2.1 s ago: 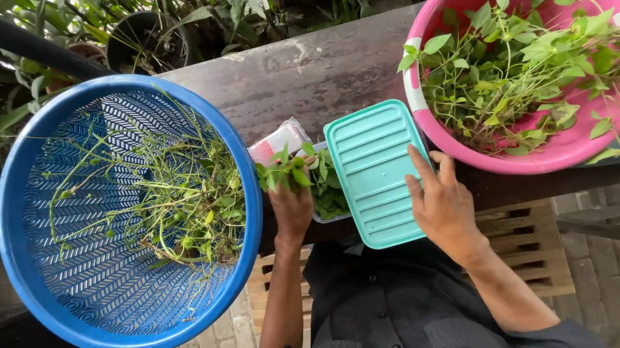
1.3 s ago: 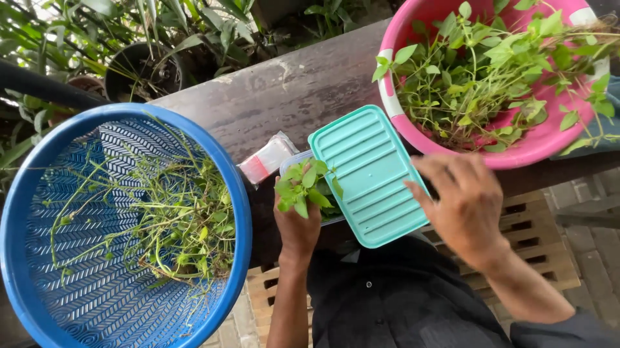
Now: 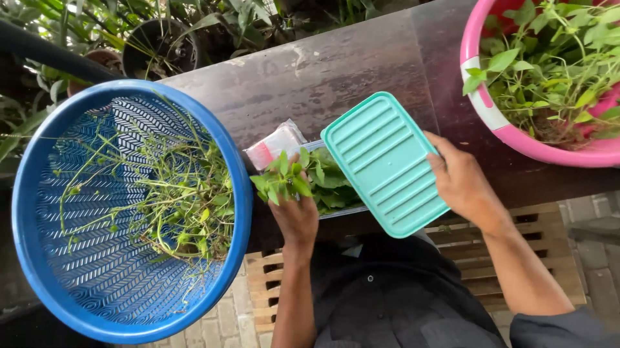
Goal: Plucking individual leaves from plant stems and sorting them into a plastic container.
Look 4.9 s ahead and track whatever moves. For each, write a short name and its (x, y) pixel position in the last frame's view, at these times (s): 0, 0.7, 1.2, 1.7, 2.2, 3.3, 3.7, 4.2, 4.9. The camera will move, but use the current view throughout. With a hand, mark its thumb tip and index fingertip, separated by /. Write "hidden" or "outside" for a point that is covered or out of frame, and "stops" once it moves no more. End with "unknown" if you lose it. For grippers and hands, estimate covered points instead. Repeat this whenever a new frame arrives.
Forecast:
teal ribbed plastic lid: (387, 164) (390, 147) (400, 147) stops
bunch of leafy stems: (284, 180) (297, 192) (319, 196) (315, 207) (287, 205) (338, 207) (336, 204) (300, 216) (290, 207)
left hand: (299, 170)/(294, 152) (314, 180)/(311, 170) (341, 191)/(339, 186) (330, 205)/(326, 201) (309, 197)/(313, 198) (348, 217)/(340, 225) (339, 213)/(341, 222) (323, 213)/(326, 225) (302, 206)/(308, 206)
right hand: (431, 155)/(419, 135) (421, 137)/(430, 109) (350, 184)/(354, 174) (396, 141)/(392, 147) (322, 157)/(326, 158) (342, 210)/(352, 209) (339, 193)/(349, 197) (353, 158)/(361, 166) (343, 182)/(340, 187)

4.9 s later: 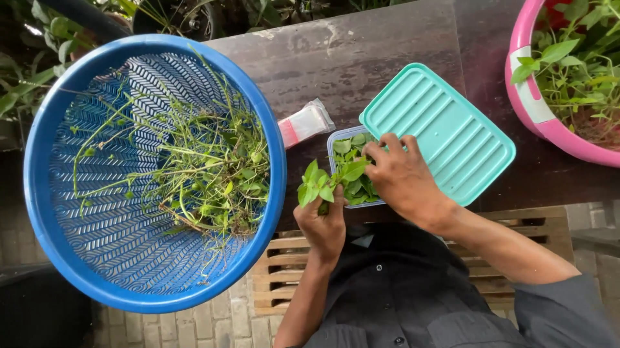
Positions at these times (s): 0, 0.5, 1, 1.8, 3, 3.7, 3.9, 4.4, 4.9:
bunch of leafy stems: (323, 186) (342, 184) (345, 182) (358, 177) (377, 204) (359, 193) (363, 203) (365, 190) (345, 181)
left hand: (336, 185)/(341, 187) (355, 184)/(366, 195) (357, 180)/(375, 192) (371, 190)/(379, 196) (365, 210)/(379, 197) (353, 195)/(353, 173) (366, 194)/(371, 186) (354, 204)/(356, 183) (342, 194)/(343, 176)
right hand: (375, 166)/(371, 171) (367, 185)/(365, 178) (365, 190)/(370, 179) (379, 186)/(380, 176) (456, 138)/(456, 154) (372, 202)/(381, 190) (363, 200)/(362, 195) (417, 146)/(424, 146) (368, 164)/(369, 154)

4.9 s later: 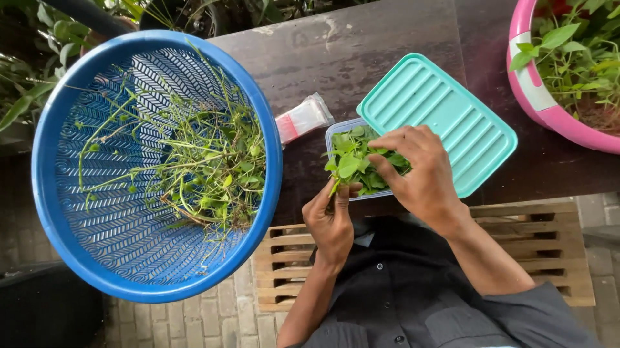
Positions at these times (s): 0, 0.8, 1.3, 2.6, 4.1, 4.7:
bunch of leafy stems: (344, 172) (354, 173) (363, 164) (308, 184) (367, 177) (327, 193)
left hand: (341, 185)/(342, 168) (353, 180)/(358, 178) (368, 168)/(373, 169) (321, 186)/(339, 180) (369, 173)/(365, 193) (347, 189)/(352, 208)
right hand: (366, 154)/(367, 144) (361, 174)/(369, 185) (379, 164)/(375, 173) (222, 148)/(198, 88) (379, 168)/(384, 157) (383, 170)/(389, 160)

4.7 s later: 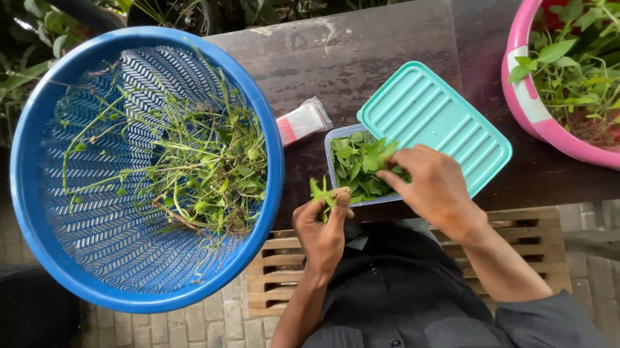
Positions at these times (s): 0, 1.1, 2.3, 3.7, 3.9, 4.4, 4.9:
bunch of leafy stems: (325, 196) (334, 203) (191, 219) hidden hidden hidden hidden
left hand: (346, 193)/(351, 212) (354, 188)/(358, 186) (200, 215)/(170, 203) (561, 69)/(563, 28) (540, 74)/(543, 35) (529, 110)/(523, 84) (563, 105)/(578, 63)
right hand: (381, 174)/(387, 165) (388, 156)/(390, 162) (195, 196)/(203, 201) (573, 69)/(569, 62) (545, 66)/(546, 38) (590, 67)/(580, 33) outside

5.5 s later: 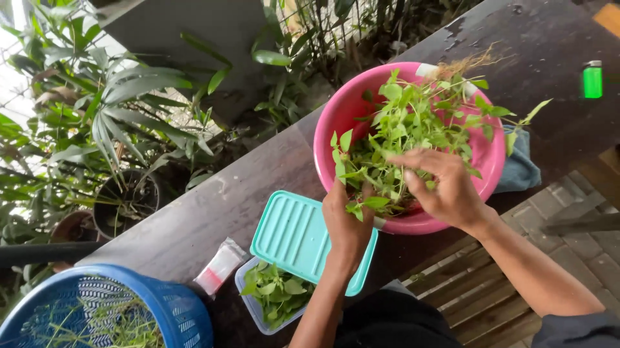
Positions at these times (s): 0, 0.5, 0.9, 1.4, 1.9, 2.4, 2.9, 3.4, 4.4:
small leafy sprig: (353, 179) (382, 191) (344, 197) (311, 265) (272, 290) (269, 333) (237, 322) (245, 297) (259, 293)
left hand: (366, 190)/(357, 178) (382, 204)/(356, 151) (364, 207)/(366, 192) (324, 284)/(323, 275) (280, 292)/(279, 288) (268, 307)/(270, 303) (233, 309)/(241, 297) (246, 294)/(258, 288) (238, 324)/(258, 324)
right hand: (403, 167)/(385, 162) (403, 185)/(405, 186) (364, 209)/(371, 193) (310, 267)/(311, 264) (274, 289)/(278, 292) (277, 278)/(282, 285) (289, 275)/(272, 282) (251, 319)/(252, 312) (278, 293)/(284, 277)

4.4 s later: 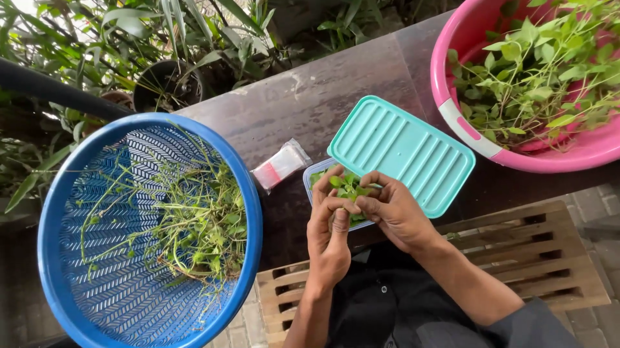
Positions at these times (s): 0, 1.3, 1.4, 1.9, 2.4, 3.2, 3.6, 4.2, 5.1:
teal ribbed plastic lid: (401, 157) (401, 157) (401, 157) (401, 157) (401, 157) (401, 157) (401, 157) (401, 148) (366, 152)
small leafy sprig: (349, 189) (367, 199) (368, 196) (345, 211) hidden hidden hidden hidden hidden
left hand: (342, 205)/(360, 212) (357, 202)/(357, 193) (364, 205)/(360, 194) (351, 210)/(353, 210) (222, 235)/(197, 227) (349, 216)/(339, 190) (344, 212)/(344, 192) (366, 205)/(353, 188) (353, 207)/(344, 203)
right hand: (356, 199)/(362, 187) (366, 192)/(376, 188) (362, 196)/(377, 186) (380, 182)/(397, 194) (354, 188)/(350, 183) (351, 213)/(344, 196) (358, 198)/(361, 206) (375, 191)/(376, 161) (374, 188)/(373, 186)

